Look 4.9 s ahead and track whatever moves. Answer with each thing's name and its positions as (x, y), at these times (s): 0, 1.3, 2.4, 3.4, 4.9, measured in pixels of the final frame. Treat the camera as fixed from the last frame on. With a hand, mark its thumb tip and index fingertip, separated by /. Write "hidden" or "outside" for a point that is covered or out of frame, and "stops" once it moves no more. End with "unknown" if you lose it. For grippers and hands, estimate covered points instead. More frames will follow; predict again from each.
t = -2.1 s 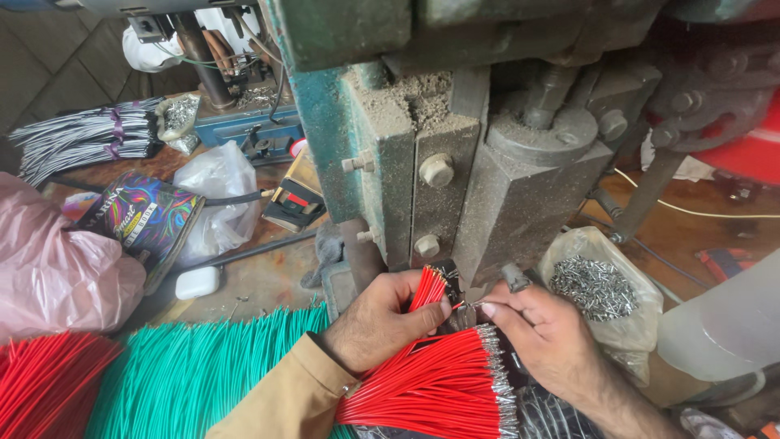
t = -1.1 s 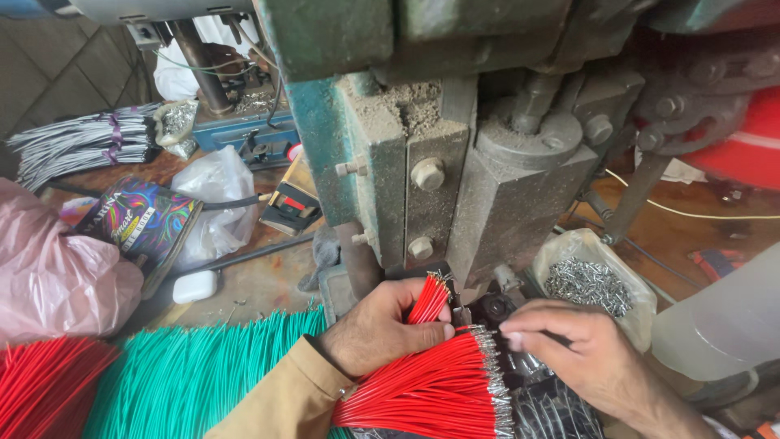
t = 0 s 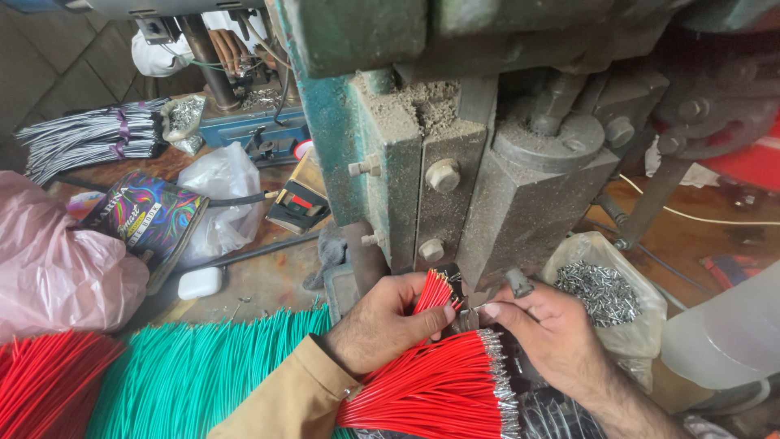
right hand: (492, 312)/(485, 312) (546, 343)/(531, 326) (517, 308)/(508, 302) (508, 333)/(495, 322) (485, 313)/(480, 311)

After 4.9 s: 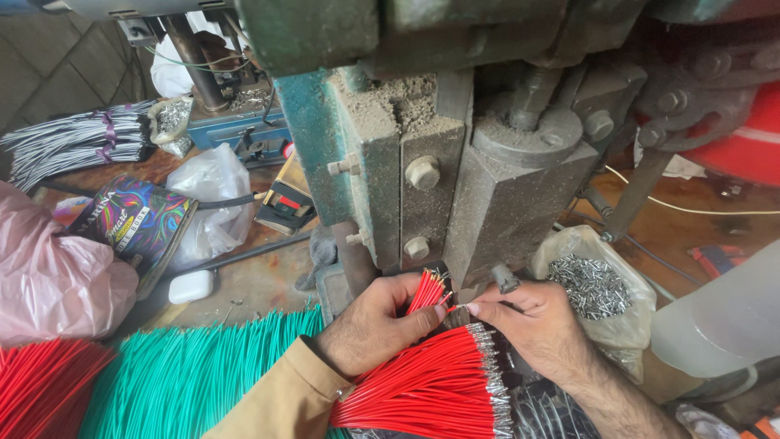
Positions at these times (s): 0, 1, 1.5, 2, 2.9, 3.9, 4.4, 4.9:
left hand: (442, 314)/(448, 315) (449, 328)/(448, 320) (444, 316)/(450, 314) stops
right hand: (477, 309)/(472, 307) (543, 347)/(533, 333) (527, 354)/(520, 337) (508, 314)/(494, 305) (485, 320)/(472, 310) (498, 310)/(490, 302) (477, 309)/(473, 311) (477, 307)/(470, 309)

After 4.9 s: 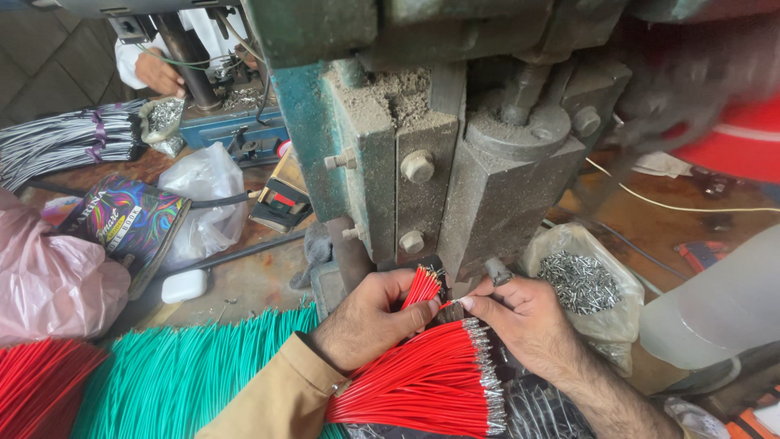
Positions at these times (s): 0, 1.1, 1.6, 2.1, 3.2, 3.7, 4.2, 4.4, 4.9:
bundle of red wires with stripped ends: (422, 290) (442, 329) (422, 290) (424, 292) (428, 298) (429, 294) stops
left hand: (434, 309)/(442, 309) (455, 358)/(459, 338) (435, 311)/(435, 308) (437, 309)/(444, 310) (442, 325)/(447, 314) (439, 313)/(440, 315) (439, 318)/(443, 316) (438, 316)/(444, 314) (436, 314)/(446, 305)
right hand: (471, 303)/(464, 305) (536, 345)/(532, 333) (520, 321)/(515, 312) (480, 303)/(470, 304) (496, 326)/(484, 317) (530, 332)/(528, 323) (503, 303)/(491, 294) (483, 310)/(476, 298) (482, 302)/(475, 300)

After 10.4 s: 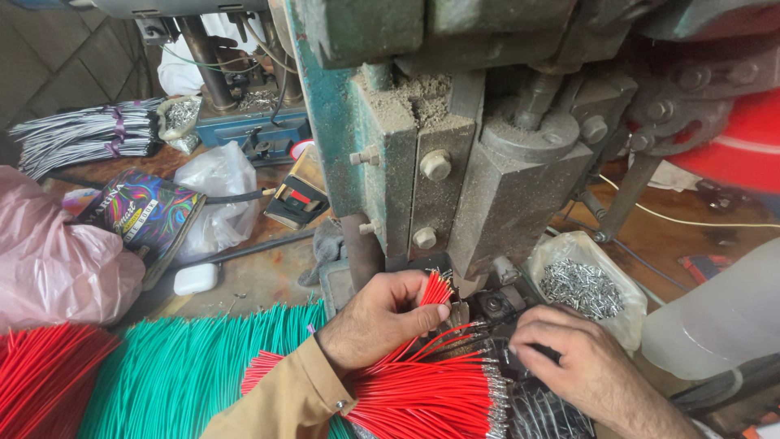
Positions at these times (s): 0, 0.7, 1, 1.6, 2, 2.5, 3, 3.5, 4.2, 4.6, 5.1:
right hand: (520, 353)/(515, 338) (502, 302)/(497, 292) (489, 300)/(480, 299) (477, 307)/(469, 305) (479, 309)/(470, 301) stops

